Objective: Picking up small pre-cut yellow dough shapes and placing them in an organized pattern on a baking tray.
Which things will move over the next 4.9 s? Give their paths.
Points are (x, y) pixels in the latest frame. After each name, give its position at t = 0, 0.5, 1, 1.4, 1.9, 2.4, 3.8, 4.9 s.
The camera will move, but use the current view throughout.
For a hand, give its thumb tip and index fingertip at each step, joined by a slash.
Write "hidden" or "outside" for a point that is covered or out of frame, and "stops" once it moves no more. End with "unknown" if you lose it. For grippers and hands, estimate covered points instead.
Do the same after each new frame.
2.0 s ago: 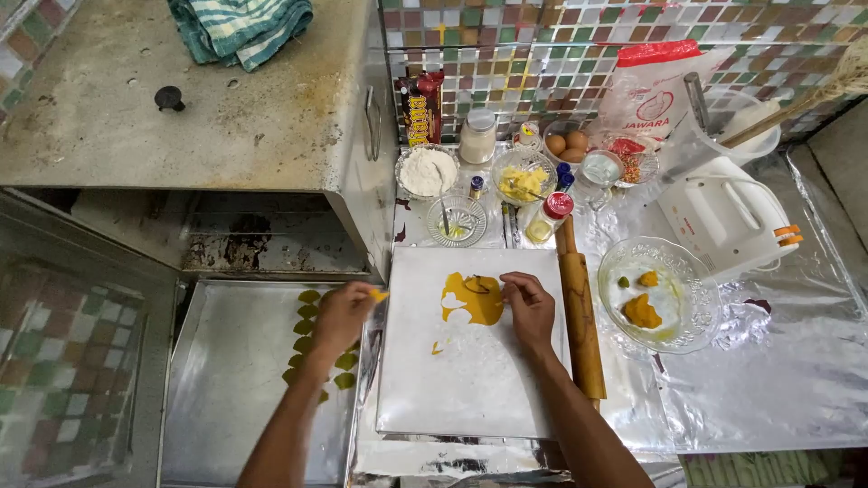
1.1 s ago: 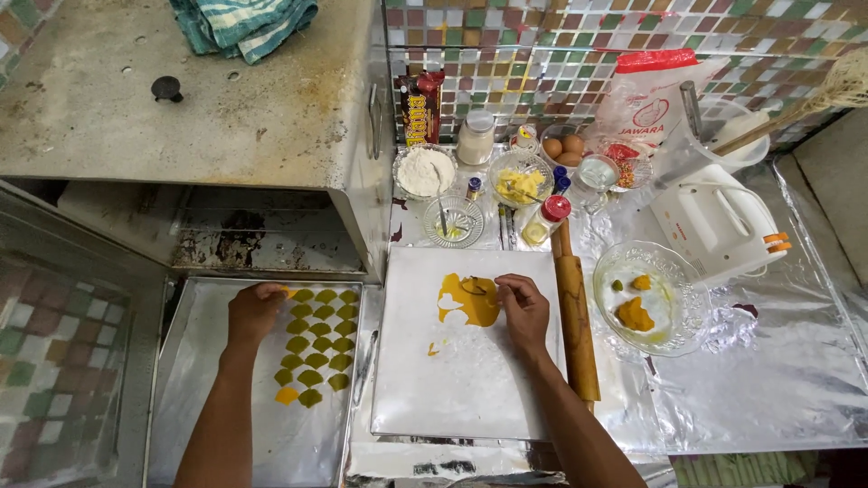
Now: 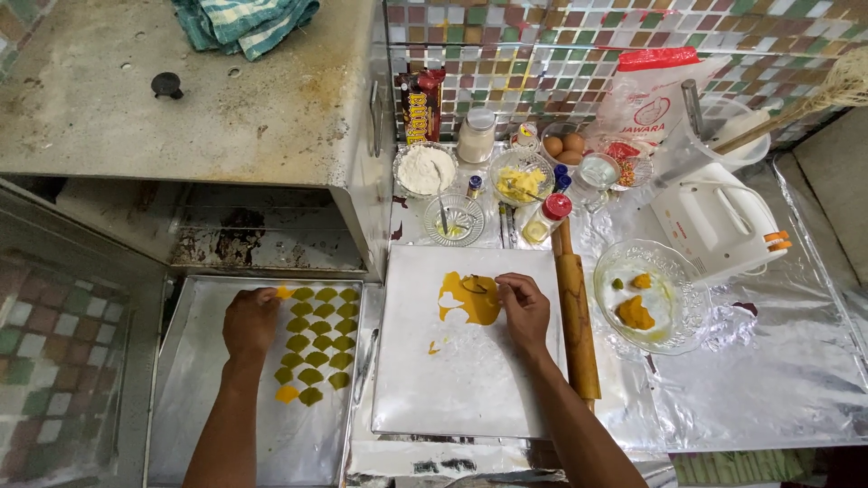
small metal cookie cutter: (473, 283) (473, 283) (473, 283) (472, 284) (470, 283) (453, 283) (445, 280) (444, 284)
left hand: (277, 299)/(275, 296) (282, 308)/(291, 297) (390, 303)/(403, 290) (437, 288)/(451, 277) (429, 286)/(441, 276) (432, 291)/(443, 280) (423, 289)/(435, 274) (425, 289)/(437, 276)
right hand: (502, 286)/(497, 280) (503, 286)/(497, 280) (496, 291)/(493, 283) (479, 299)/(480, 286) (476, 296)/(472, 290) (459, 295)/(456, 292) (455, 286)/(449, 288) (460, 295)/(445, 290)

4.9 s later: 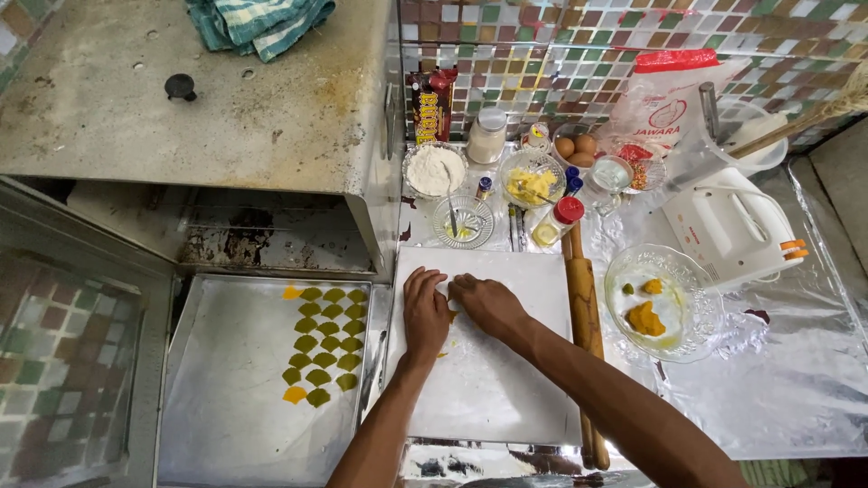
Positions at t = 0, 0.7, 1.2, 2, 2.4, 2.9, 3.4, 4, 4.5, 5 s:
small metal cookie cutter: (453, 287) (462, 287) (467, 288) (462, 288) (456, 286) (453, 289) (453, 288) (489, 264) hidden hidden
left hand: (434, 293)/(446, 279) (452, 287)/(455, 281) (453, 289)/(458, 282) (431, 288)/(438, 273) (431, 289)/(439, 275) stops
right hand: (469, 299)/(454, 294) (478, 302)/(475, 289) (476, 300)/(481, 303) (478, 294)/(478, 292) (462, 296)/(458, 293) (467, 291)/(470, 296) (462, 290)/(452, 280) (490, 276)/(486, 261) (475, 299)/(473, 293) (470, 297)/(471, 294)

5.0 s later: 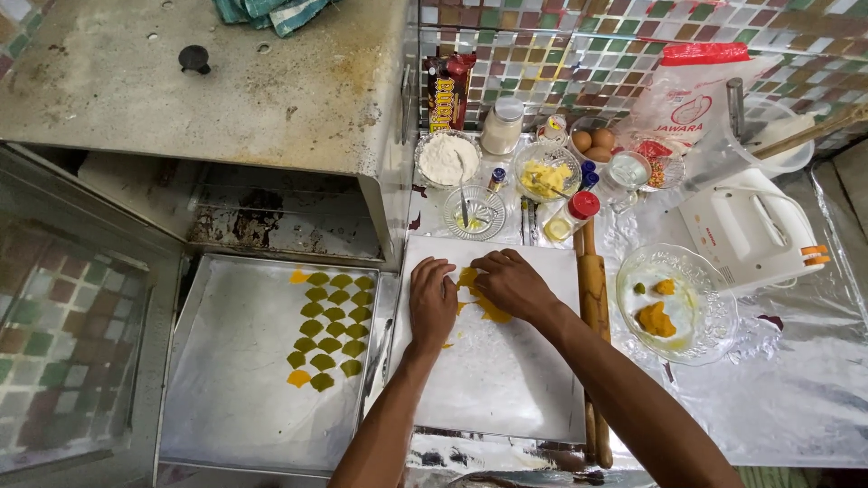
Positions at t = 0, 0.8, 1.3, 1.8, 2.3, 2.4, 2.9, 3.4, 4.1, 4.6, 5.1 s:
left hand: (446, 278)/(454, 270) (446, 278)/(455, 270) (446, 278)/(455, 269) (451, 278)/(458, 271) (452, 279)/(458, 271) (453, 280)/(459, 270) (463, 281)/(466, 271) (465, 279)/(466, 275) (467, 279)/(465, 278) stops

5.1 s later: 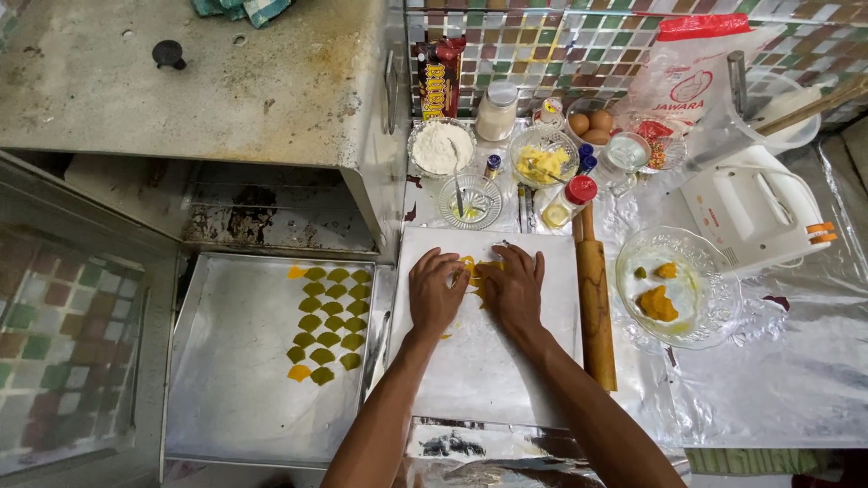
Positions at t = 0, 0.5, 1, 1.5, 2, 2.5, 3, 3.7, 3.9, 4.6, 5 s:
yellow fan-shaped dough piece: (468, 263) (468, 262) (469, 265) (468, 260) (467, 264) (467, 261) (465, 261) (469, 264) (469, 265) (460, 267) (405, 276)
left hand: (467, 274)/(465, 269) (470, 269)/(469, 267) (467, 273)/(473, 258) (470, 270)/(470, 252) (469, 275)/(467, 251) (471, 272)/(466, 248) (466, 272)/(456, 251) (466, 275)/(461, 258) (463, 277)/(459, 260) (461, 277)/(458, 253) (399, 278)/(397, 263)

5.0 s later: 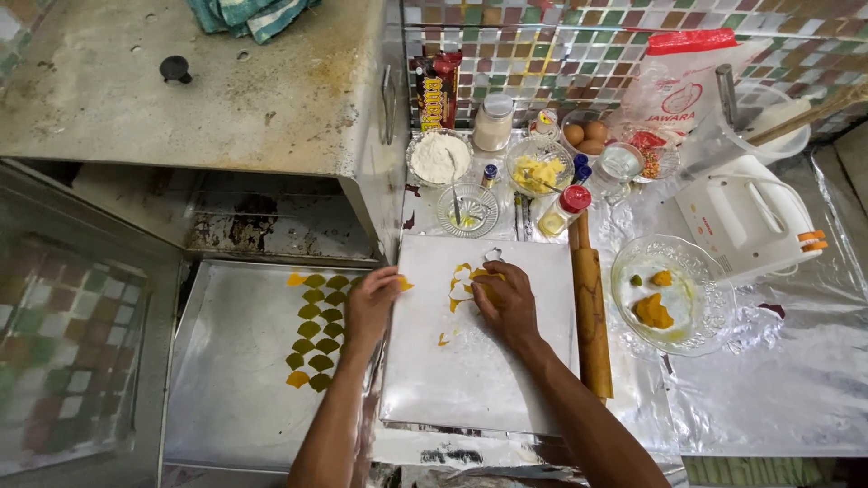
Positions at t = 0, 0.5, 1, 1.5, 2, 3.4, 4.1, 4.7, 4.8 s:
yellow fan-shaped dough piece: (403, 283) (295, 284) (295, 288) (291, 287) (308, 277) (290, 291) stops
left hand: (398, 286)/(395, 271) (291, 286)/(288, 272) (284, 288)/(284, 278) (283, 293)/(283, 277) (305, 277)/(301, 261) (269, 292)/(281, 281) (266, 307)/(279, 298) (281, 309)/(295, 287) (269, 303)/(274, 281)

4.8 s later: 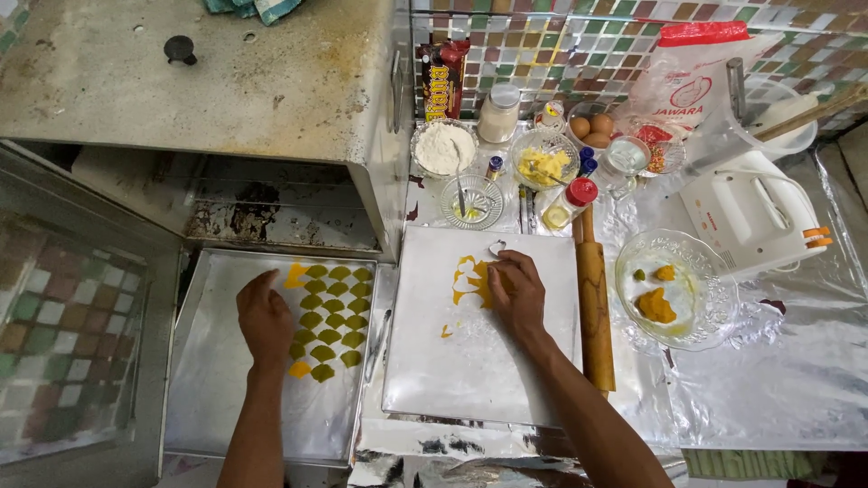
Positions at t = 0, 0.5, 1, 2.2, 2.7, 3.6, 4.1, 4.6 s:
small metal cookie cutter: (496, 248) (496, 248) (496, 248) (494, 293) (490, 294) hidden hidden hidden
left hand: (271, 294)/(276, 272) (425, 287)/(438, 276) (437, 263)/(448, 251) (442, 268)/(453, 257) (442, 268)/(454, 258) (440, 266)/(451, 254) (499, 248)/(513, 236) (521, 253)/(529, 235)
right hand: (491, 267)/(490, 268) (510, 261)/(507, 260) (510, 261)/(507, 258) (489, 298)/(488, 295) (489, 302)/(491, 300) (461, 233)/(496, 217) (455, 243)/(495, 212) (461, 237)/(493, 207)

